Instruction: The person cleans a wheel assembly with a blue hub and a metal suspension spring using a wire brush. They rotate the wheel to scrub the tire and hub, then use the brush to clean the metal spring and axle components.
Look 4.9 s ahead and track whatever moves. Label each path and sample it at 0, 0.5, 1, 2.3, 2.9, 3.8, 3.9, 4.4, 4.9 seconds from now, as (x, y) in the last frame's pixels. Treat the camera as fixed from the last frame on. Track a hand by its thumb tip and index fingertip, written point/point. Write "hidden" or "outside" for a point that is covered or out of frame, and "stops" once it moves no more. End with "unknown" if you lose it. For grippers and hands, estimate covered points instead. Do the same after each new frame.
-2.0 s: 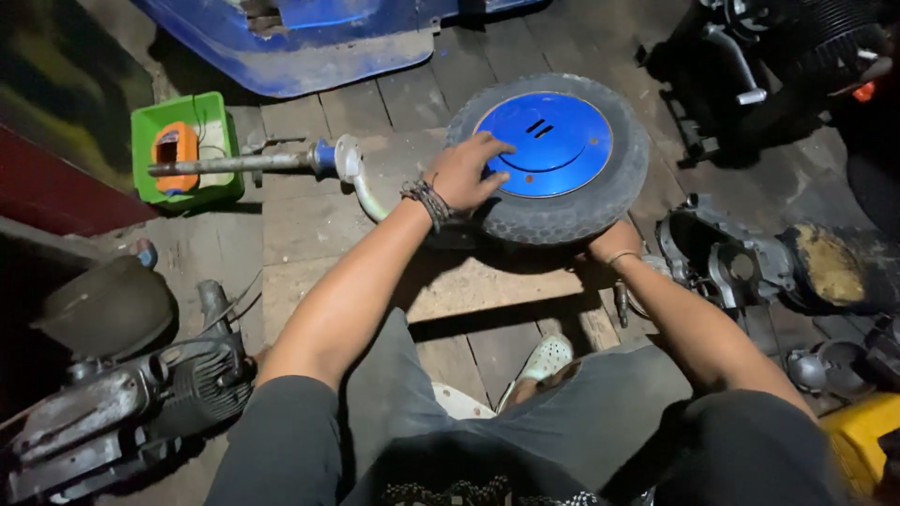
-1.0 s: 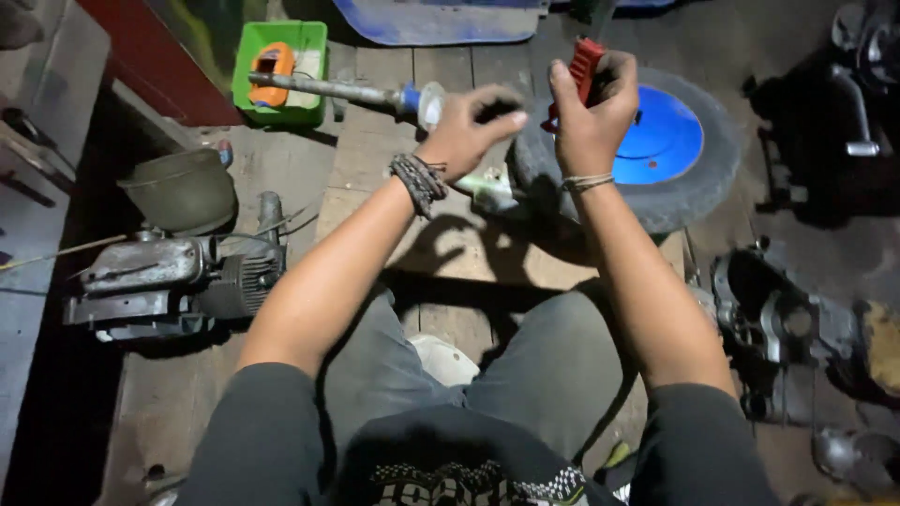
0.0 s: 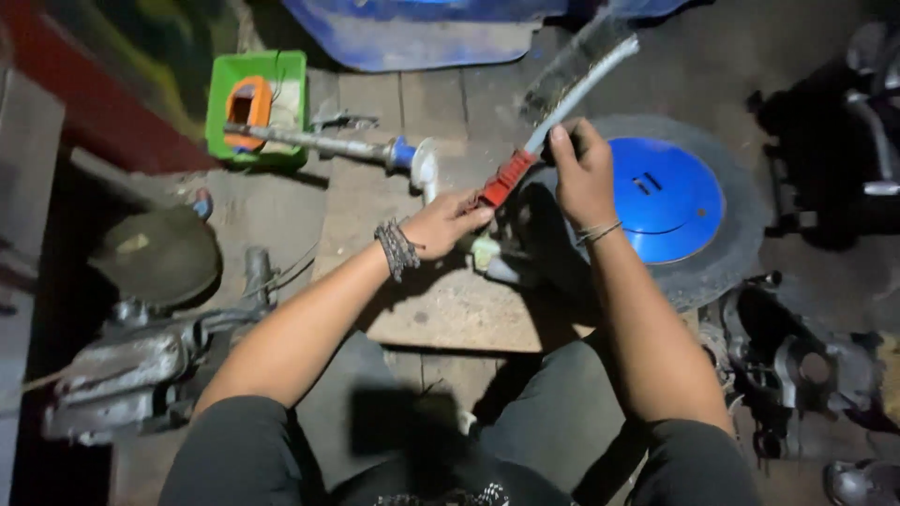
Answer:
wire brush with red handle: (551, 124) (593, 121) (503, 117) (453, 153) (468, 152) (486, 188) (483, 206) (473, 212) (470, 215)
left hand: (496, 211)/(496, 209) (528, 220)/(525, 219) (496, 206)/(498, 185) (403, 217)/(385, 218) (411, 185)/(402, 168) (476, 184)/(475, 166) (480, 183)/(478, 166) (481, 186)/(482, 173) (476, 188)/(475, 175)
right hand: (560, 127)/(552, 141) (592, 126)/(585, 148) (510, 159)/(508, 160) (456, 180)/(464, 189) (496, 196)/(515, 201) (504, 232)/(520, 222) (498, 243)/(508, 209) (485, 237)/(479, 230) (463, 263)/(472, 262)

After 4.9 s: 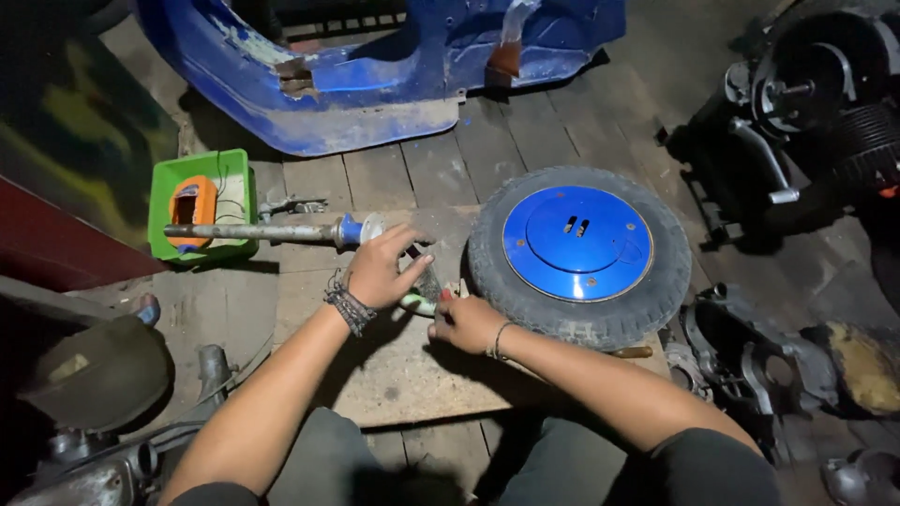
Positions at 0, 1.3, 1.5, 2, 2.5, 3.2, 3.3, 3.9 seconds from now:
left hand: (431, 252)/(428, 241) (431, 263)/(425, 245) (434, 266)/(425, 243) (431, 267)/(422, 245) (430, 270)/(420, 246) (430, 271)/(421, 248) (430, 272)/(423, 248) (409, 249)/(410, 233)
right hand: (432, 327)/(441, 324) (430, 340)/(441, 323) (433, 348)/(442, 330) (435, 346)/(444, 320) (436, 349)/(449, 325) (438, 353)/(450, 337) (443, 345)/(449, 331) (477, 293)/(457, 250)

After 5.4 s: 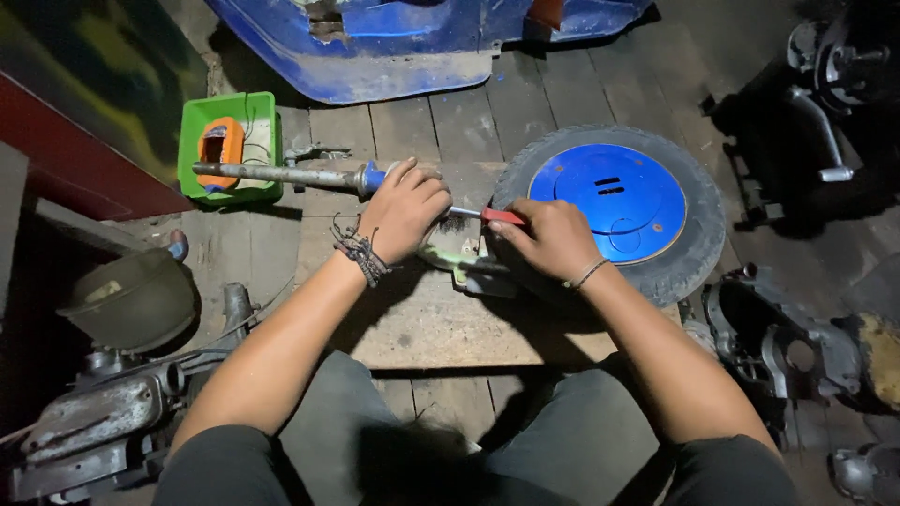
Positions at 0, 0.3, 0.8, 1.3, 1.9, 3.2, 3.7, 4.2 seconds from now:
wire brush with red handle: (468, 212) (467, 212) (467, 212) (465, 212) (466, 215) (465, 217) (461, 208) (418, 172)
left hand: (449, 199)/(437, 203) (447, 205)/(438, 204) (449, 209)/(438, 205) (448, 212)/(437, 204) (447, 214)/(435, 206) (449, 216)/(438, 207) (449, 216)/(453, 179) (369, 199)/(351, 140)
right hand: (496, 227)/(506, 218) (492, 226)/(504, 220) (491, 227)/(507, 224) (495, 235)/(505, 221) (496, 237)/(505, 222) (498, 238)/(505, 220) (495, 231)/(504, 217) (453, 203)/(469, 202)

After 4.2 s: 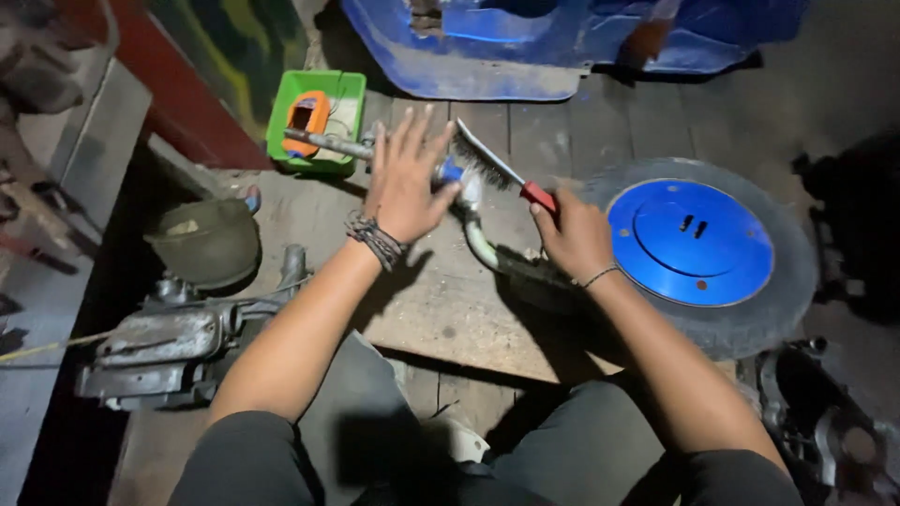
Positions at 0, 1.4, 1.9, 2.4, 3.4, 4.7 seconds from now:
wire brush with red handle: (506, 171) (503, 164) (520, 173) (498, 222) (510, 183) (494, 195)
left hand: (456, 188)/(456, 130) (451, 242)/(449, 216) (461, 230)/(450, 214) (439, 215)/(426, 196) (447, 212)/(420, 205) (447, 226)/(436, 203)
right hand: (534, 208)/(549, 210) (526, 198)/(533, 197) (535, 206)/(533, 213) (516, 253)/(511, 227) (517, 205)/(523, 190) (491, 227)/(499, 216)

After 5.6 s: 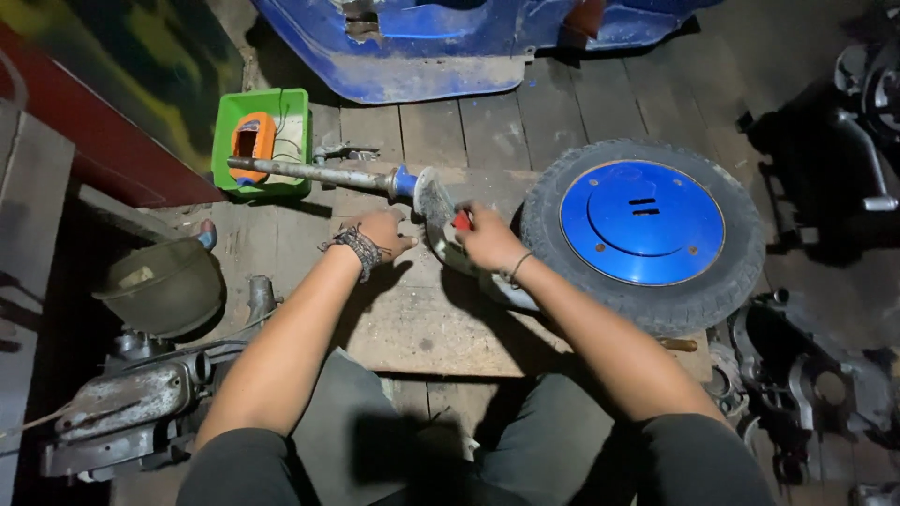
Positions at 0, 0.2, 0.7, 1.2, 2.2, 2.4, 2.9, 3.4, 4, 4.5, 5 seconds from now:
wire brush with red handle: (447, 208) (450, 194) (445, 207) (450, 189) (448, 202) (462, 191) (459, 192) (456, 209) (449, 199) (444, 200) (439, 221)
left hand: (414, 239)/(401, 218) (417, 237)/(404, 215) (418, 233)/(392, 225) (410, 238)/(396, 218) (413, 235)/(398, 212) (415, 238)/(398, 212) (408, 232)/(392, 211) (417, 243)/(402, 218) (407, 230)/(387, 222) (394, 227)/(375, 231) (408, 229)/(392, 222)
right hand: (452, 230)/(459, 213) (456, 221)/(461, 209) (454, 232)/(458, 212) (451, 214)/(457, 203) (457, 224)/(458, 208) (473, 205)/(471, 194) (467, 208)/(471, 202) (455, 201)/(461, 198) (443, 232)/(452, 215) (443, 238)/(451, 225) (444, 248)/(452, 227)

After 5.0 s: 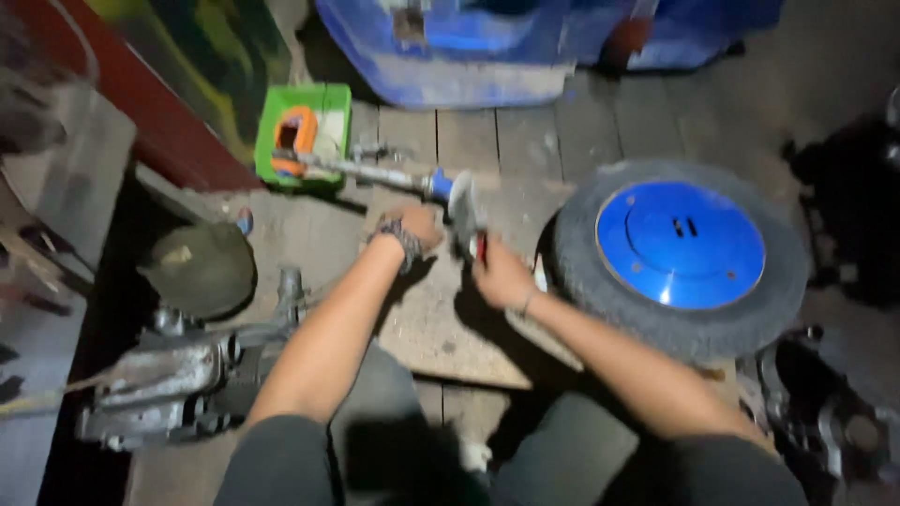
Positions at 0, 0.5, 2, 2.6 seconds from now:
wire brush with red handle: (472, 229) (483, 208) (460, 239) (501, 241)
left hand: (440, 234)/(425, 226) (438, 237)/(419, 241) (431, 234)/(409, 239) (426, 228)/(407, 233)
right hand: (475, 256)/(484, 236) (476, 246)/(485, 228) (470, 284)/(475, 258) (507, 245)/(511, 236)

